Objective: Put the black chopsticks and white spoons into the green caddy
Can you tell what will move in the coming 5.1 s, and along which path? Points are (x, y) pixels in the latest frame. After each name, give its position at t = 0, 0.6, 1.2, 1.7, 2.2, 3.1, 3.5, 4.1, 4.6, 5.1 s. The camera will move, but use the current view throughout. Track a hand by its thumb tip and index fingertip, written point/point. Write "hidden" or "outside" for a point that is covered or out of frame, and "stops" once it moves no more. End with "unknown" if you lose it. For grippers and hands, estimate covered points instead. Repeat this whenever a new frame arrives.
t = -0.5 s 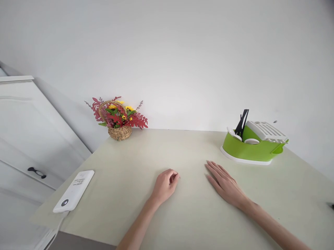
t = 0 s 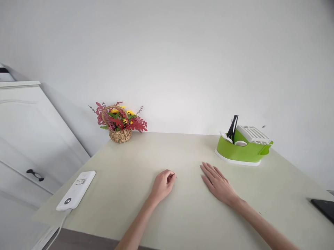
left hand: (175, 176)/(176, 180) (174, 182)/(174, 187) (172, 185)/(172, 188) stops
right hand: (203, 178)/(201, 166) (202, 185)/(202, 171) (203, 191)/(202, 177) (203, 191)/(203, 177) unknown

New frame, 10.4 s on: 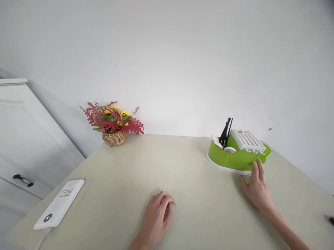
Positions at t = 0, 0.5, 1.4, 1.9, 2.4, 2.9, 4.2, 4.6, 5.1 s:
green utensil caddy: (237, 156) (217, 158) (186, 171) (185, 171) (188, 172) stops
bunch of black chopsticks: (225, 134) (225, 134) (225, 134) (225, 134) (225, 134) (225, 134) (118, 178) (110, 197) (115, 193)
left hand: (170, 205)/(175, 207) (168, 205)/(175, 207) (172, 203)/(177, 202) (168, 199)/(171, 191) (156, 188)/(157, 186) (176, 133)/(165, 127) (116, 147)/(113, 148) (127, 163)/(125, 166) (129, 166)/(129, 166)
right hand: (240, 174)/(253, 159) (222, 180)/(232, 163) (198, 196)/(198, 177) (199, 198)/(198, 179) (200, 198)/(203, 178) (204, 198)/(203, 180) (202, 201)/(202, 183) stops

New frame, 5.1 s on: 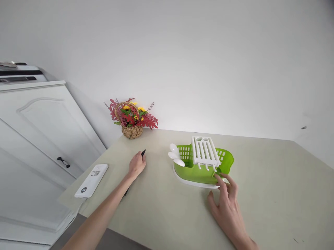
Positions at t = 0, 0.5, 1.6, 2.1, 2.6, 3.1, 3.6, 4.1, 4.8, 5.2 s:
bunch of black chopsticks: (133, 176) (132, 177) hidden hidden (133, 184) stops
single white spoon: (175, 149) (175, 149) (175, 149) (178, 147) (179, 132) (148, 138) (149, 174) (146, 175) (157, 173) (157, 173)
pair of white spoons: (176, 159) (176, 159) (176, 159) (176, 159) (176, 159) (176, 159) (176, 159) (176, 159) (176, 159) (182, 155)
left hand: (144, 155)/(144, 155) (146, 157)/(145, 155) (181, 144)/(179, 146) (183, 146)/(181, 147) (178, 128)/(175, 127) (145, 125)/(144, 132) (160, 159)/(149, 163) (158, 157)/(153, 155) (183, 165)/(186, 160) (189, 150)/(183, 157)

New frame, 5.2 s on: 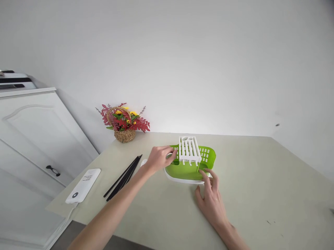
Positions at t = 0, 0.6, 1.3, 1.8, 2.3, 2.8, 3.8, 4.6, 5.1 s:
green utensil caddy: (189, 162) (189, 162) (189, 162) (189, 162) (189, 162) (189, 162) (157, 142) (147, 146) (147, 146)
pair of white spoons: (170, 156) (167, 148) (144, 182) (147, 189) (147, 184) (150, 178) stops
left hand: (176, 150)/(172, 158) (162, 127)/(161, 137) (155, 159)/(150, 166) (160, 169)/(156, 173) (160, 164)/(157, 168) (180, 156)/(179, 147) (154, 136)/(155, 128) (175, 200)/(177, 200) (173, 209)/(176, 217)
right hand: (200, 186)/(198, 172) (199, 187)/(198, 173) (198, 188)/(199, 175) (199, 187)/(198, 174) (199, 187)/(199, 174) (198, 187)/(199, 172) (200, 187)/(201, 170) (201, 200)/(202, 183) (199, 207)/(201, 189)

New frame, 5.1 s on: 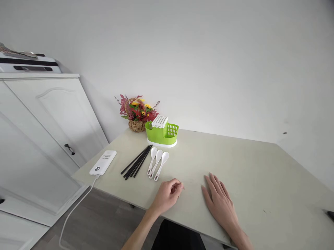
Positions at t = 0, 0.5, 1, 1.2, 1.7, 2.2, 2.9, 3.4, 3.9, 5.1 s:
left hand: (185, 185)/(185, 193) (185, 186)/(183, 195) (184, 193)/(181, 200) (183, 193)/(180, 200) (183, 194)/(182, 199) (182, 194)/(181, 199) (140, 171)/(138, 178) (135, 172)/(135, 163) (137, 164)/(135, 162) unknown

